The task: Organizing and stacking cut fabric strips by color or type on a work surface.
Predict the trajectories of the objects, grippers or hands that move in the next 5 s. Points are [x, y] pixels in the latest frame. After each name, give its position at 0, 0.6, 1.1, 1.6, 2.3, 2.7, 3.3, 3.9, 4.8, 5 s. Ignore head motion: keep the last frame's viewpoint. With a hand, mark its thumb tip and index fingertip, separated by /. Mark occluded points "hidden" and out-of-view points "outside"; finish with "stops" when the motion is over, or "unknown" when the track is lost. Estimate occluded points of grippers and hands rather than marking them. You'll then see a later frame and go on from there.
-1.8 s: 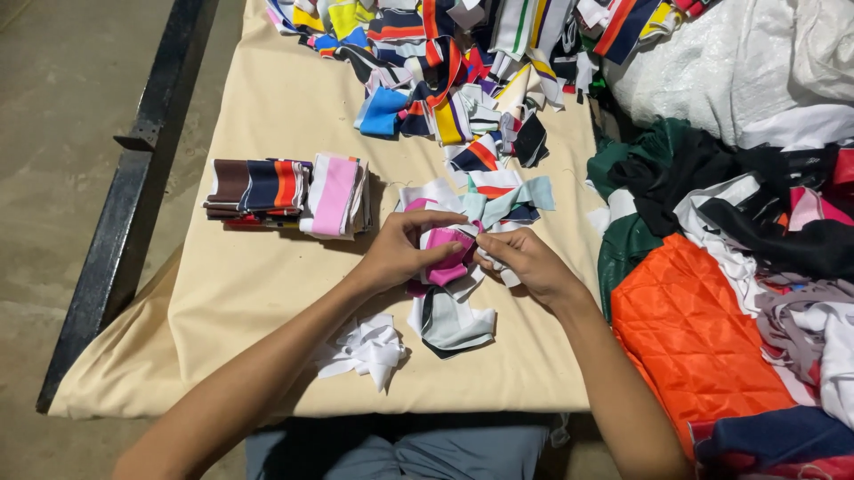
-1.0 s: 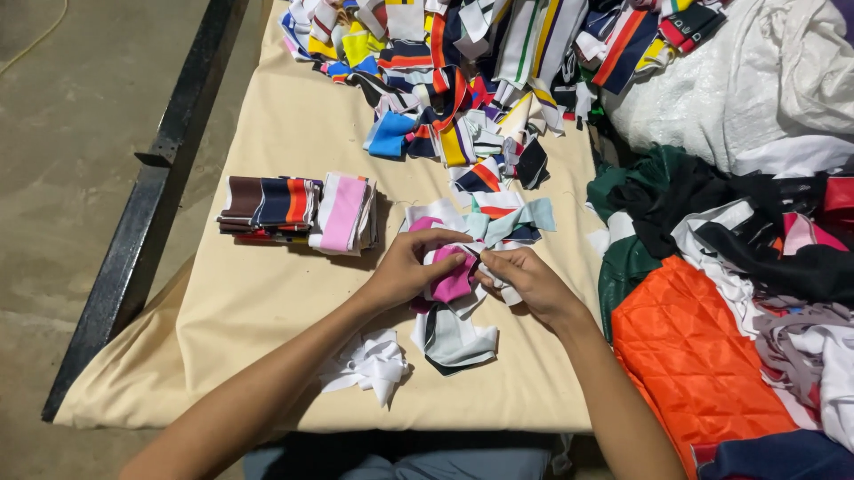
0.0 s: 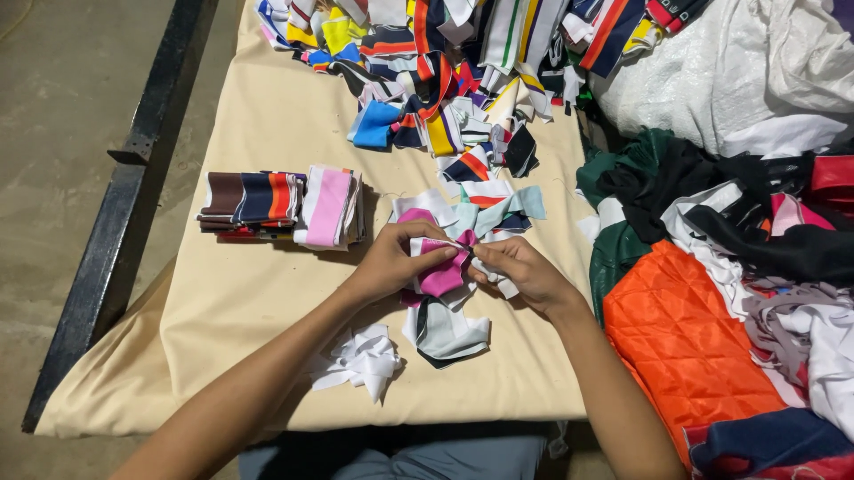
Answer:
left hand: [453, 256]/[455, 246] [453, 259]/[453, 251] [452, 258]/[459, 244] [453, 258]/[458, 245] [452, 258]/[459, 244] [450, 259]/[458, 247] [450, 261]/[458, 247] [452, 265]/[458, 251] [452, 257]/[458, 225] [451, 255]/[457, 240]

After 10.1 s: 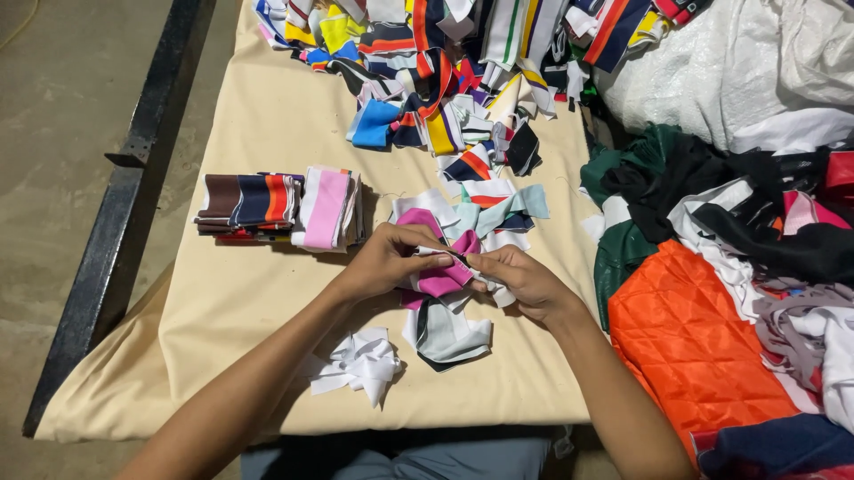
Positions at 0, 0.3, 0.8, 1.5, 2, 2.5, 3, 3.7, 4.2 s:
magenta and white fabric strip: [443, 272] [442, 272] [443, 273] [442, 275] [444, 272] [445, 273] [447, 269] [443, 254] [443, 252]
left hand: [453, 266]/[458, 251] [454, 265]/[458, 252] [453, 268]/[458, 252] [451, 269]/[458, 254] [453, 259]/[462, 240] [453, 261]/[458, 251] [451, 255]/[459, 223] [436, 234]/[447, 216] [440, 241]/[449, 201]
right hand: [468, 260]/[466, 287] [467, 258]/[472, 289] [467, 262]/[466, 288] [468, 265]/[459, 284] [465, 262]/[455, 279] [472, 262]/[462, 281] [472, 255]/[463, 278] [472, 241]/[459, 231] [478, 245]/[466, 232]

